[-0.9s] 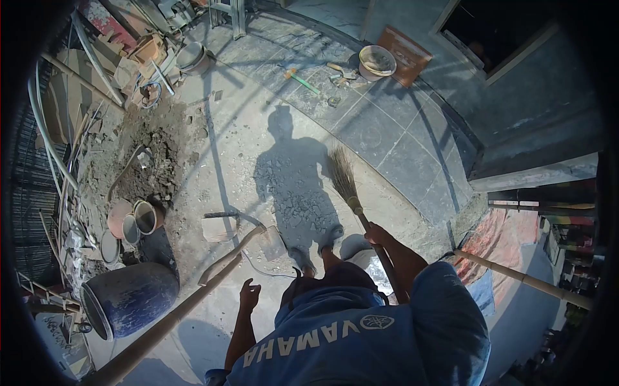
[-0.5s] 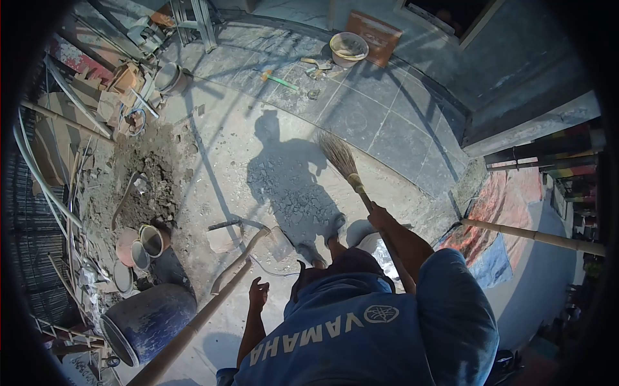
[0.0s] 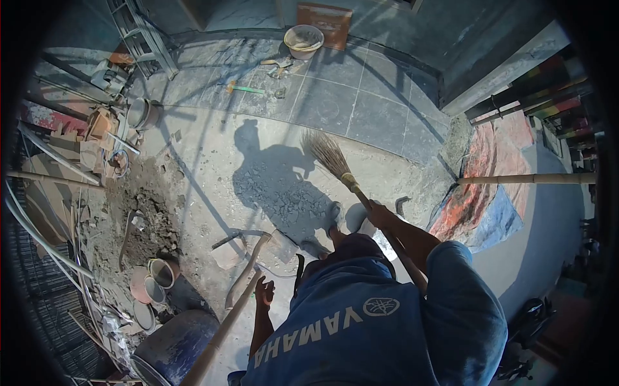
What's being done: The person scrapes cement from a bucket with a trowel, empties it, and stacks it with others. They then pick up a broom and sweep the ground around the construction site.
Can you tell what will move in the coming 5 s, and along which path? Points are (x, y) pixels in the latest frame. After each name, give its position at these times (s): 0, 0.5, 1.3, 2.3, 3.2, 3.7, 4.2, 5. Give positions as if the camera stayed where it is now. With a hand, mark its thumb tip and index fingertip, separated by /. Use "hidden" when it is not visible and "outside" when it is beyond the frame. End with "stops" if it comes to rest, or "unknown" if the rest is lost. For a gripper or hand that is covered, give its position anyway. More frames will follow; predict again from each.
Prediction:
straw broom with bamboo handle: (368, 206) (397, 231) (426, 242) (347, 219) (371, 160) (440, 41) (437, 7) (461, 3)
left hand: (272, 281)/(263, 276) (270, 279)/(263, 272) (269, 273)/(263, 266) (270, 293)/(262, 288) (263, 237)/(255, 232) (287, 120)/(281, 110) (410, 42)/(415, 30) (458, 17)/(456, 15)
right hand: (369, 215)/(368, 199) (394, 244)/(397, 234) (418, 247)/(423, 239) (351, 226)/(352, 217) (392, 181)/(385, 163) (433, 59)/(432, 56) (416, 14)/(415, 12) (405, 216)/(404, 225)

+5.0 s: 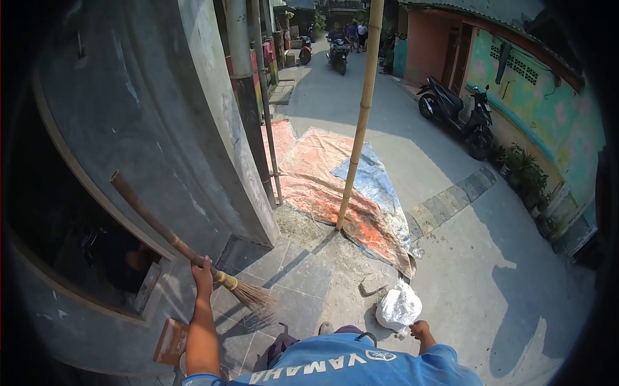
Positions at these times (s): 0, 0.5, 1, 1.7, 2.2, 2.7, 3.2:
straw broom with bamboo handle: (193, 258) (195, 213) (185, 189) (190, 201) hidden hidden hidden
left hand: (207, 258)/(204, 259) (199, 211)/(198, 214) (188, 188)/(185, 192) (253, 305)/(252, 301) (275, 338)/(279, 332) (306, 357)/(313, 352) (255, 376)/(263, 374)
right hand: (408, 328)/(412, 324) (389, 332)/(393, 333) (338, 336)/(348, 336) outside outside outside outside

